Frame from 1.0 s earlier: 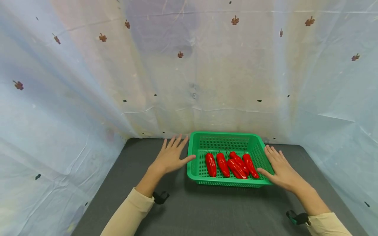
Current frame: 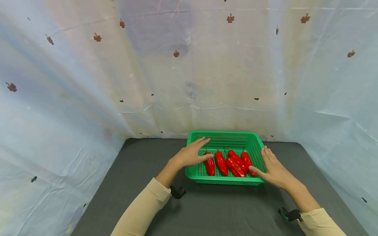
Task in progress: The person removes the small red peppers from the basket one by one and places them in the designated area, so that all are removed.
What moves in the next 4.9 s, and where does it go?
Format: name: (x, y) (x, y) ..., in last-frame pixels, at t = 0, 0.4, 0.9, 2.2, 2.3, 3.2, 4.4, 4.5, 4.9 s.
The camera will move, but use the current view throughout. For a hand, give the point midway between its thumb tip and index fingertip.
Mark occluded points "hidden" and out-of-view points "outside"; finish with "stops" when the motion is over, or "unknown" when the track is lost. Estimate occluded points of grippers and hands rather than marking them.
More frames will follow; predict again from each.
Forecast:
red chili pepper: (210, 165) (210, 165) (210, 165) (211, 163) (211, 163) (212, 160) (205, 146) (202, 145) (191, 144)
left hand: (209, 148) (209, 152) (209, 155) (210, 159) (211, 158) (214, 154) (203, 138) (200, 137) (188, 137)

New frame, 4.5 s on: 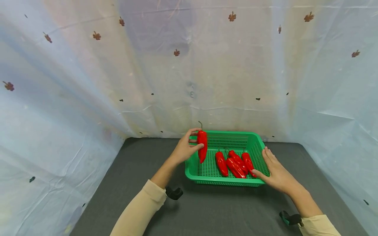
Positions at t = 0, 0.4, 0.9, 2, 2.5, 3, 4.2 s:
red chili pepper: (203, 146) (191, 144) (180, 147) (170, 161) stops
left hand: (200, 138) (188, 137) (177, 140) (169, 153) (170, 155) (170, 155) (174, 145)

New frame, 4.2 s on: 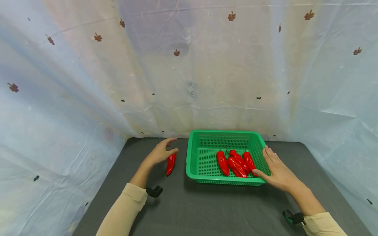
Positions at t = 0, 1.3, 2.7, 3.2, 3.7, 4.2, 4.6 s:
left hand: (175, 144) (213, 145) (220, 154) stops

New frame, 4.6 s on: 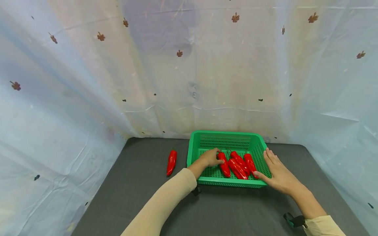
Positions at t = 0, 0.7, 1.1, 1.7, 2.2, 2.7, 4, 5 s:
red chili pepper: (224, 165) (224, 165) (225, 164) (223, 159) (221, 153) (210, 147) (171, 144) (162, 160)
left hand: (220, 157) (220, 160) (221, 158) (220, 151) (217, 144) (206, 138) (166, 137) (158, 152)

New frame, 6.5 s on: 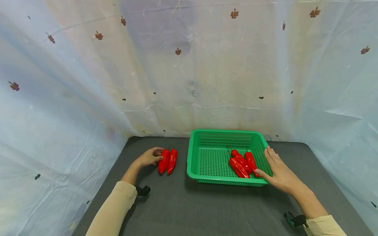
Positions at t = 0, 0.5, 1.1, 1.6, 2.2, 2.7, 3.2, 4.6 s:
left hand: (161, 154) (160, 150) (173, 145) (189, 142) (210, 145) (221, 151) (228, 155) (233, 161)

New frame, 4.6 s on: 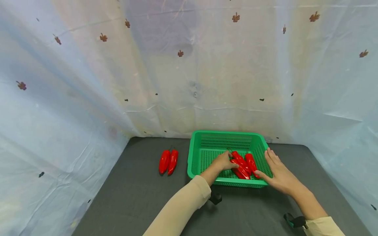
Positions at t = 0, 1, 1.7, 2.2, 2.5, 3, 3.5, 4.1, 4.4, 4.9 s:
red chili pepper: (240, 170) (240, 171) (239, 168) (238, 163) (236, 160) (225, 153) (211, 145) (193, 144) (183, 144) (168, 148)
left hand: (233, 162) (235, 165) (236, 161) (236, 155) (234, 150) (222, 143) (206, 136) (186, 134) (176, 134) (162, 138)

